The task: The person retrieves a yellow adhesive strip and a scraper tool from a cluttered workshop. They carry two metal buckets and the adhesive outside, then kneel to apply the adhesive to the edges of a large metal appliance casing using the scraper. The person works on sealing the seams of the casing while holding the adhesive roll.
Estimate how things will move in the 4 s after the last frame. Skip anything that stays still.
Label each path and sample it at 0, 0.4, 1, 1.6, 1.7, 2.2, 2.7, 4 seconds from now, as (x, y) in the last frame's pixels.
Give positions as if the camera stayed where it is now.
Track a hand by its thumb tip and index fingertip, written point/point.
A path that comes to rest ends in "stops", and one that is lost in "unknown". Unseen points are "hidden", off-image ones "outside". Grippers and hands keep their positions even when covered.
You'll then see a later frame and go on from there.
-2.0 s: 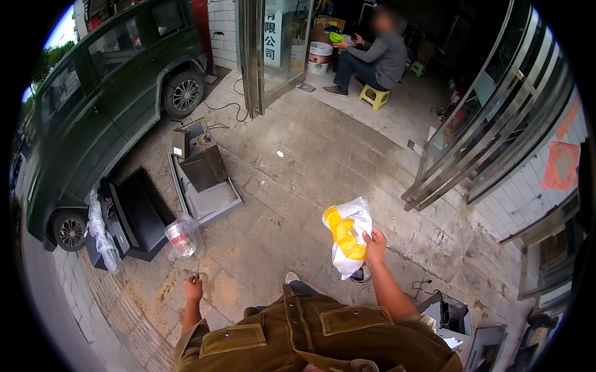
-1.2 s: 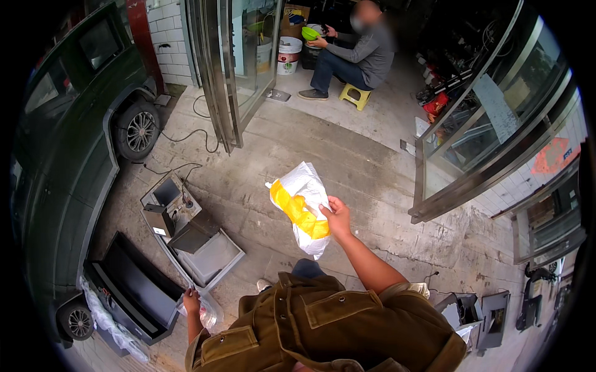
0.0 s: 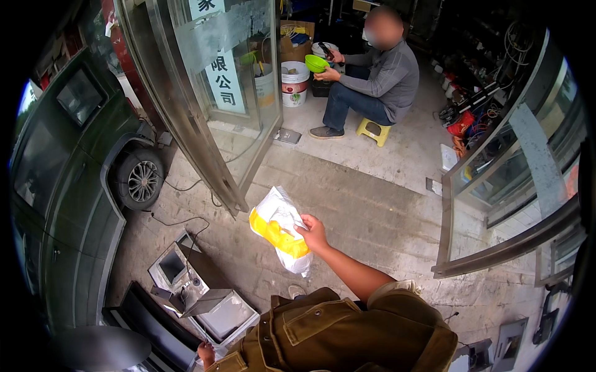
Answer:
white plastic bag with yellow tape: (281, 230) (282, 229) (285, 232) (305, 223) (313, 213) (372, 173) (379, 169) (365, 182)
metal scraper: (206, 342) (206, 338) (207, 339) (208, 332) (213, 327) hidden hidden (294, 316)
left hand: (210, 343)/(210, 344) (208, 338)/(208, 339) (210, 340)/(210, 341) (213, 331)/(214, 332) (217, 327)/(217, 328) (247, 290)/(243, 292) (244, 255)/(241, 259) (300, 320)/(296, 323)
right hand: (294, 227)/(297, 217) (295, 228)/(298, 219) (298, 230)/(301, 221) (319, 224)/(323, 215) (327, 215)/(330, 207) (381, 181)/(383, 175) (391, 175)/(393, 171) (380, 173)/(378, 167)

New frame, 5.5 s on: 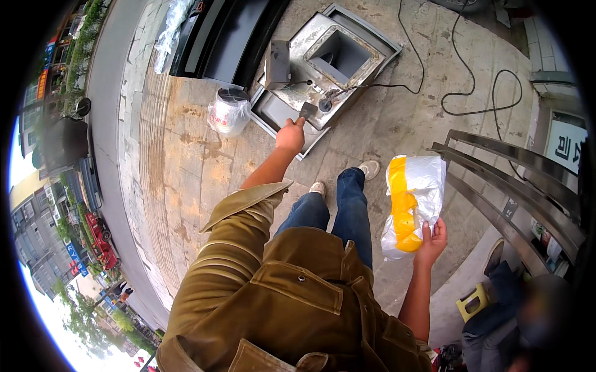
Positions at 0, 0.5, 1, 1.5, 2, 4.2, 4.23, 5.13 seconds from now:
white plastic bag with yellow tape: (413, 204) (405, 180) (397, 179) (393, 174) (390, 169) (388, 172) (388, 172) (394, 168)
metal scraper: (305, 113) (314, 105) (315, 91) (316, 93) (327, 93) (322, 96) (322, 95) (334, 86)
left hand: (299, 131)/(302, 120) (303, 126)/(307, 115) (297, 104)/(308, 97) (299, 105)/(307, 98) (312, 106)/(318, 101) (309, 109)/(319, 104) (309, 110)/(319, 104) (324, 106)/(334, 91)
right hand: (425, 225)/(435, 218) (422, 199)/(429, 192) (412, 199)/(420, 193) (407, 192)/(414, 186) (405, 185)/(413, 179) (402, 189)/(410, 183) (402, 189)/(410, 183) (411, 184)/(419, 179)

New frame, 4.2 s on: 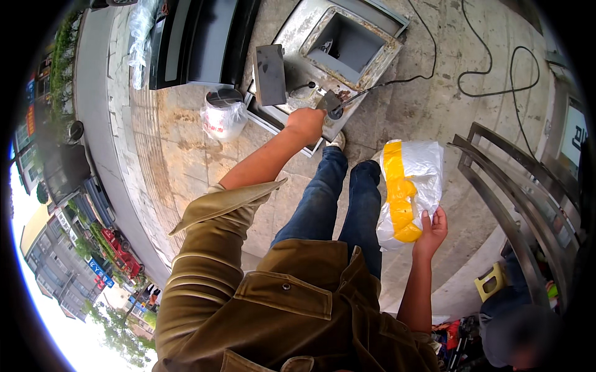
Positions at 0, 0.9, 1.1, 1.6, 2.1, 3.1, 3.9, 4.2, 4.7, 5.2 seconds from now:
white plastic bag with yellow tape: (410, 192) (416, 189) (419, 181) (412, 181) (418, 203) (411, 192) stops
metal scraper: (327, 103) (344, 100) (387, 170) (407, 214) (352, 175) (304, 123) (298, 98) (306, 103) (297, 92) (295, 87)
left hand: (314, 124)/(325, 114) (333, 128)/(345, 108) (357, 189)/(380, 173) (386, 226)/(406, 207) (339, 202)/(341, 176) (310, 141)/(300, 124) (309, 120)/(296, 106) (315, 129)/(302, 111) (303, 100)/(295, 88) (302, 95)/(290, 82)
right hand: (425, 213)/(433, 204) (434, 208)/(442, 200) (438, 200)/(443, 192) (433, 204)/(438, 194) (439, 215)/(439, 212) (437, 204)/(437, 198) (434, 207)/(437, 202) (436, 209)/(436, 204) (433, 206)/(434, 200) (430, 207)/(431, 200)

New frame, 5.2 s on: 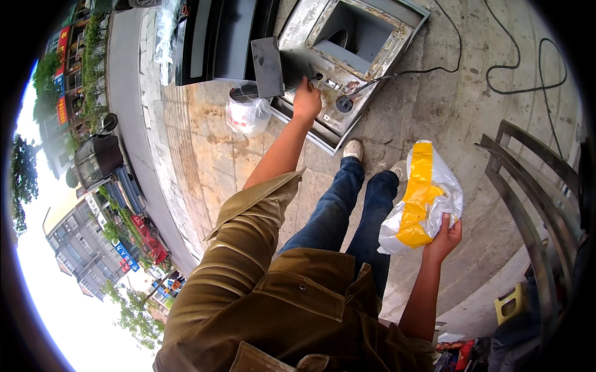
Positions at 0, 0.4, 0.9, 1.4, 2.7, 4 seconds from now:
white plastic bag with yellow tape: (423, 199) (422, 200) (419, 201) (422, 204) (411, 200) (409, 201)
metal scraper: (307, 81) (329, 81) (336, 65) (328, 95) (327, 102) (335, 90)
left hand: (314, 89)/(302, 75) (333, 104)/(325, 86) (331, 96)/(323, 69) (315, 118)/(323, 102) (311, 126)/(324, 106) (310, 100)/(333, 91)
right hand: (448, 215)/(450, 207) (447, 216)/(450, 208) (442, 215)/(446, 209) (445, 218)/(448, 212) (436, 214)/(440, 206) (434, 217)/(435, 211)

